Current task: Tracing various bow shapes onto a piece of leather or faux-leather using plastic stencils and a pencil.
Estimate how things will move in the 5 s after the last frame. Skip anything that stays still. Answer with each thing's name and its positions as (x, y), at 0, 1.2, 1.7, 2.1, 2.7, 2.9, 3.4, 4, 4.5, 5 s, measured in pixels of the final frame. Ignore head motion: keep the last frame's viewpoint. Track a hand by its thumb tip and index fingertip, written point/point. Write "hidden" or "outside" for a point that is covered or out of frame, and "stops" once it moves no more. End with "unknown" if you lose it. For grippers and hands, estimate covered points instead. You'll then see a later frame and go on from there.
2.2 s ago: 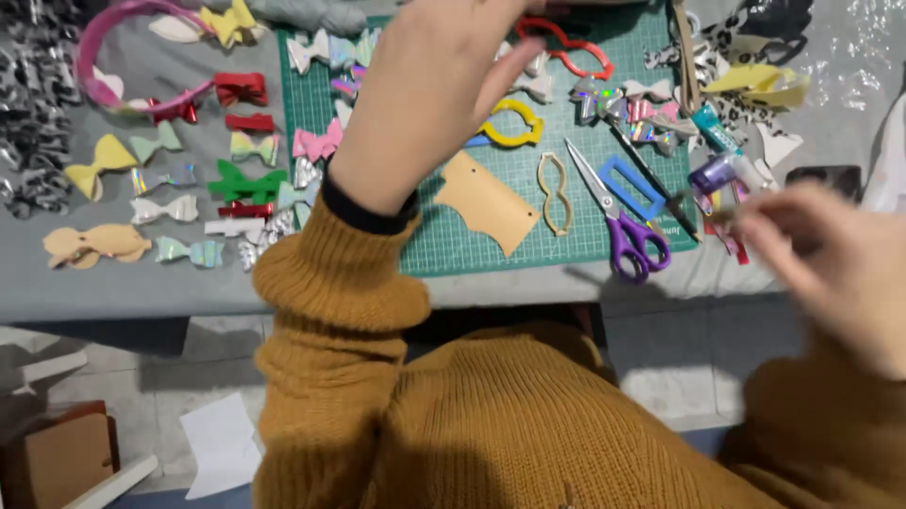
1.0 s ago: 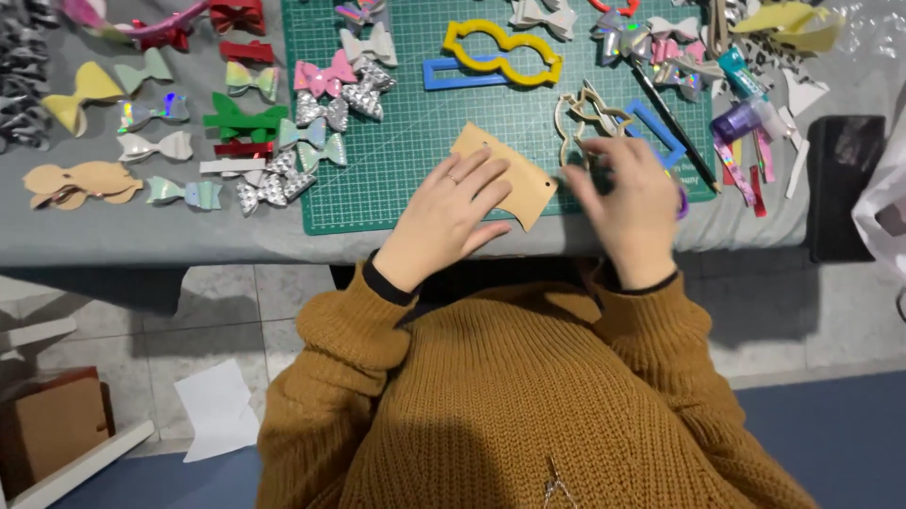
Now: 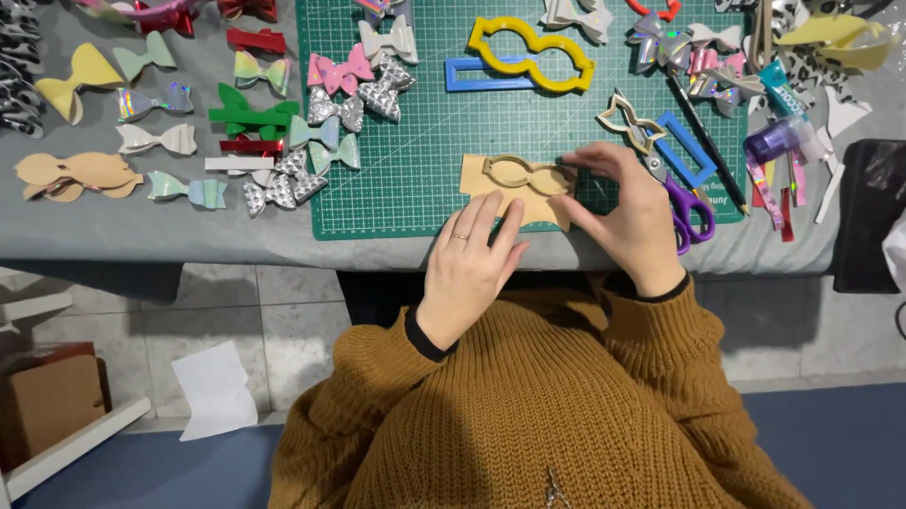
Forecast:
beige double-loop bow stencil: (529, 175) (565, 153) (544, 195) (543, 190) stops
left hand: (522, 246)/(516, 203) (520, 251)/(512, 207) (517, 224)/(502, 172) (520, 218)/(513, 180) stops
right hand: (553, 198)/(582, 151) (574, 186)/(612, 149) (565, 214)/(592, 175) (572, 216)/(593, 179) (580, 207)/(598, 183) stops

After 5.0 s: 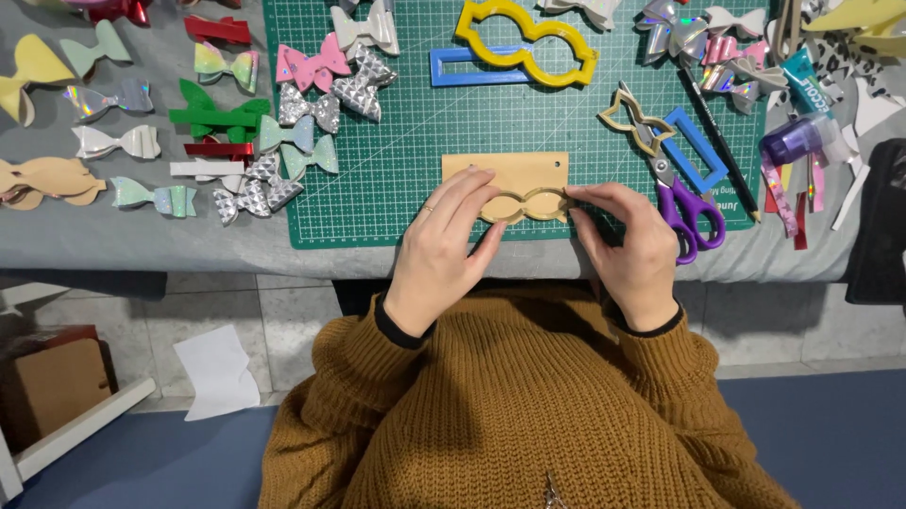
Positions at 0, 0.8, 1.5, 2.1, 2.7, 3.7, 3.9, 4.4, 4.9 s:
black pencil: (718, 143) (718, 143) (718, 143) (718, 143) (718, 140) (604, 209) (592, 213) (596, 204) (618, 154)
right hand: (573, 211)/(598, 187) (571, 211)/(594, 188) (572, 210)/(592, 190) (572, 210)/(588, 192) (744, 191)/(756, 179) (527, 206)/(556, 201) (522, 207)/(553, 205) (522, 205)/(551, 198) (551, 179)/(579, 166)

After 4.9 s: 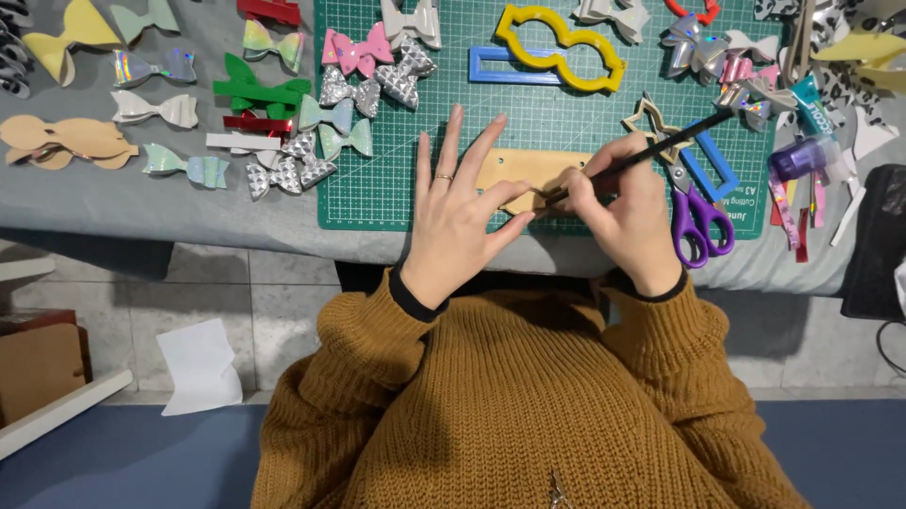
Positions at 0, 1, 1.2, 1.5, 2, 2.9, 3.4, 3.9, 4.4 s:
black pencil: (637, 157) (643, 182) (621, 208) (615, 211) (628, 237) (675, 222) (686, 221) (668, 203) (677, 189)
right hand: (573, 177)/(600, 166) (565, 200)/(598, 181) (544, 203)/(578, 195) (535, 200)/(570, 195) (554, 202)/(590, 205) (595, 191)/(629, 197) (607, 196)/(642, 198) (589, 194)/(622, 193) (596, 193)/(626, 189)

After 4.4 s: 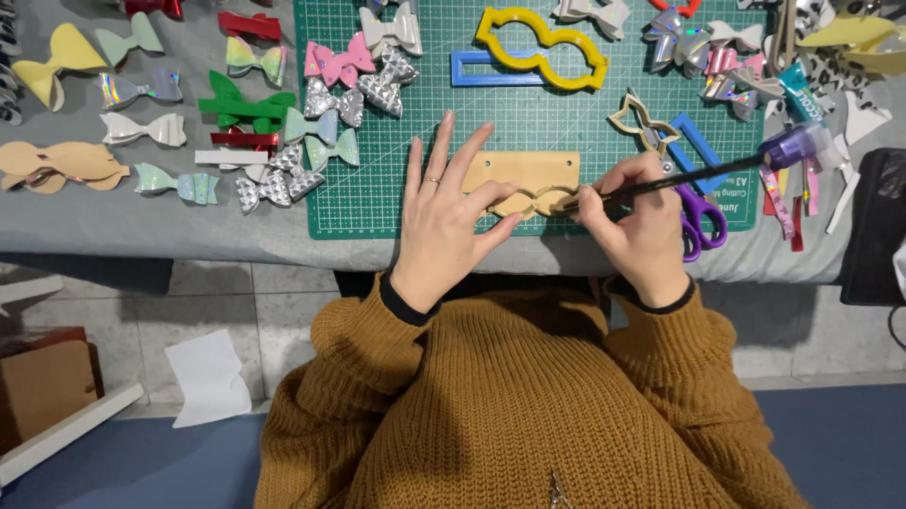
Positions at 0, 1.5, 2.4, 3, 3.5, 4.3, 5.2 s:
beige double-loop bow stencil: (534, 202) (535, 184) (537, 176) (537, 175) (537, 176) (528, 182) (518, 183)
black pencil: (662, 184) (621, 211) (622, 203) (622, 202) (621, 204) (625, 179) (598, 179)
left hand: (515, 217)/(506, 200) (517, 210)/(504, 149) (511, 196)/(508, 161) (512, 196)/(508, 162) (513, 194)/(511, 161) (508, 199)/(509, 174) (505, 201)/(508, 175)
right hand: (584, 191)/(613, 186) (584, 192)/(593, 172) (587, 184)/(592, 164) (587, 184)/(593, 164) (587, 184)/(592, 164) (540, 184)/(572, 171) (522, 180)/(552, 172)

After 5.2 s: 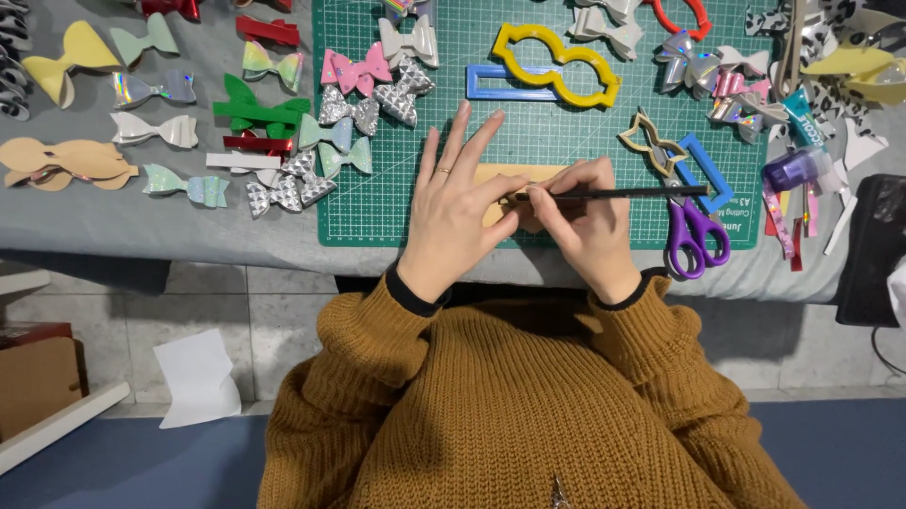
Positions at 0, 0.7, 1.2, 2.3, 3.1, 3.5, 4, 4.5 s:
beige double-loop bow stencil: (529, 195) (541, 196) (541, 198) (544, 198) (550, 196) stops
black pencil: (609, 194) (644, 135) (644, 160) (644, 215) (689, 203) (684, 200) (670, 193) (683, 178)
right hand: (533, 192)/(564, 185) (570, 168)/(599, 156) (577, 170)/(610, 165) (566, 193)/(599, 193) (609, 183)/(642, 187) (611, 181)/(642, 186) (587, 186)/(616, 185) (597, 185)/(627, 182)

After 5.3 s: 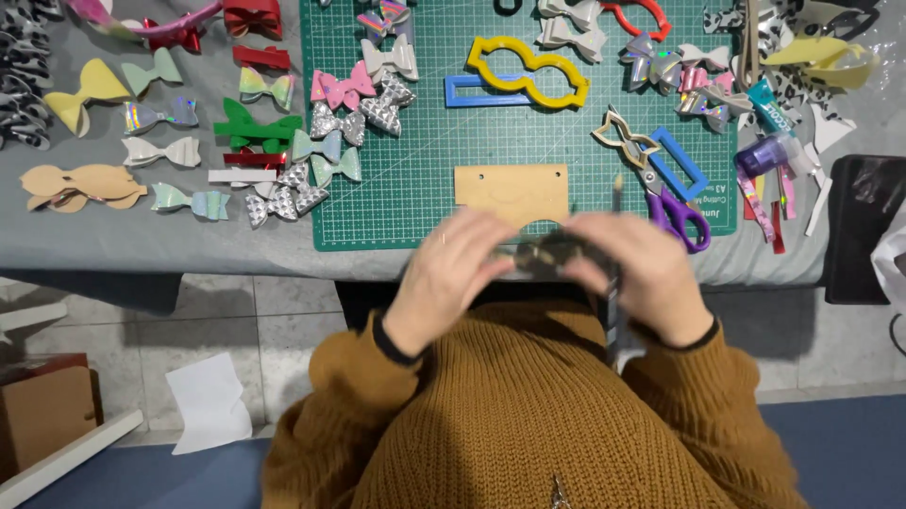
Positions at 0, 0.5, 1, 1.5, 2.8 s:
beige double-loop bow stencil: (552, 252) hidden hidden hidden (725, 180)
beige forked bow-tail stencil: (624, 140) (624, 140) (624, 140) (617, 149) (528, 180)
black pencil: (614, 262) (705, 267) (703, 236) (665, 194) (592, 193)
left hand: (506, 263)/(505, 227) (501, 265)/(491, 219) (526, 257)/(512, 207) (505, 230)/(482, 190) (482, 244)/(466, 212)
right hand: (575, 257)/(577, 218) (674, 230)/(705, 202) (727, 174)/(749, 128) (624, 165)/(664, 120) (543, 196)/(561, 155)

